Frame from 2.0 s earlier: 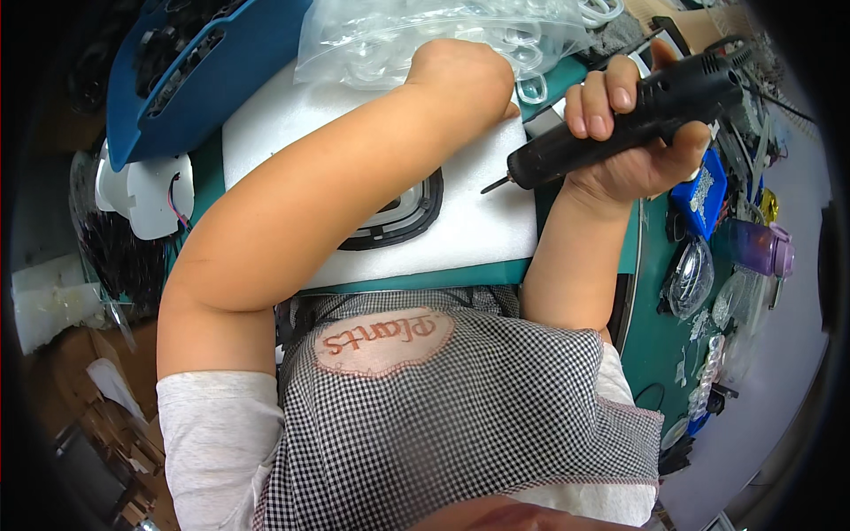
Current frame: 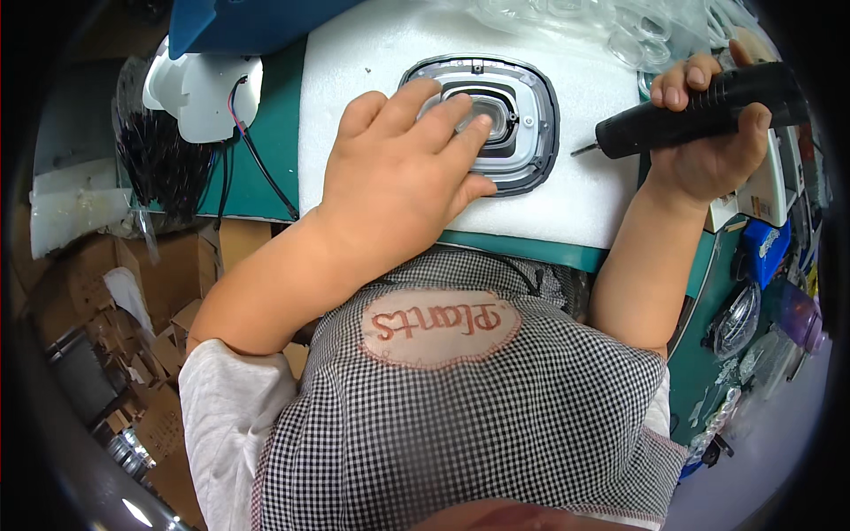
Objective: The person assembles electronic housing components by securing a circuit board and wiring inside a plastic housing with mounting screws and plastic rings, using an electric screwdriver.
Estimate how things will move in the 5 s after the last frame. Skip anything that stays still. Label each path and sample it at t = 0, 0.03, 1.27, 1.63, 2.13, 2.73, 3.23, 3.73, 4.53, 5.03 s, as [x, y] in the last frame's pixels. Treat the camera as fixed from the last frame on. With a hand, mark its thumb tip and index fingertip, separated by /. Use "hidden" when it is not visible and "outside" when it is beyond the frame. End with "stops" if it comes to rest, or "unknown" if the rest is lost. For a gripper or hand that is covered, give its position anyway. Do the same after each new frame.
black electric screwdriver: [700, 113] [700, 112] [700, 106] [705, 105] [700, 105] [693, 108] [698, 115] [700, 113] [731, 137] [805, 291]
white circuit board with red and blue wires: [216, 93] [216, 93] [216, 93] [216, 93] [216, 93] [216, 93] [216, 93] [216, 93] [220, 102] [153, 94]
left hand: [474, 178]/[479, 124] [475, 190]/[482, 127] outside outside [457, 148]/[463, 127] [452, 137]/[469, 83] [464, 140]/[475, 86] [431, 119]/[412, 33] [238, 119]/[178, 85] [183, 215]/[157, 40]
right hand: [768, 141]/[724, 44] [769, 143]/[725, 45] [753, 115]/[719, 42] [755, 118]/[719, 39] [758, 117]/[715, 36] [766, 141]/[718, 41] [768, 144]/[725, 52] [764, 130]/[725, 50] [800, 180]/[774, 80] unknown

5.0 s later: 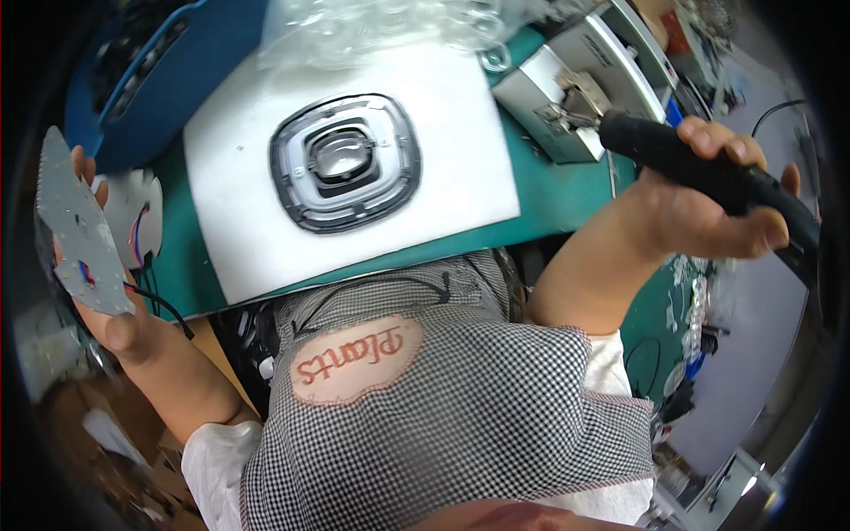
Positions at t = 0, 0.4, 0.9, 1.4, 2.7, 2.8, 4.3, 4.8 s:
black electric screwdriver: [711, 170] [702, 163] [697, 173] [704, 213] [705, 260] [699, 250] [538, 115] [542, 112]
white circuit board with red and blue wires: [77, 226] [176, 175] [223, 149] [260, 114] [264, 117] [251, 129] [356, 163] [356, 158]
left hand: [134, 327]/[66, 172] [212, 301]/[155, 112] [258, 236]/[192, 106] [377, 209]/[371, 140] [249, 167]/[222, 95] [237, 161]/[201, 90] [354, 222]/[356, 131] [349, 218]/[353, 126]
right hand: [777, 272]/[793, 172] [764, 202]/[771, 146] [769, 261]/[779, 163] [784, 319]/[805, 187] [763, 353]/[798, 205] [763, 352]/[799, 215] [717, 267]/[667, 18] [731, 279]/[670, 5]

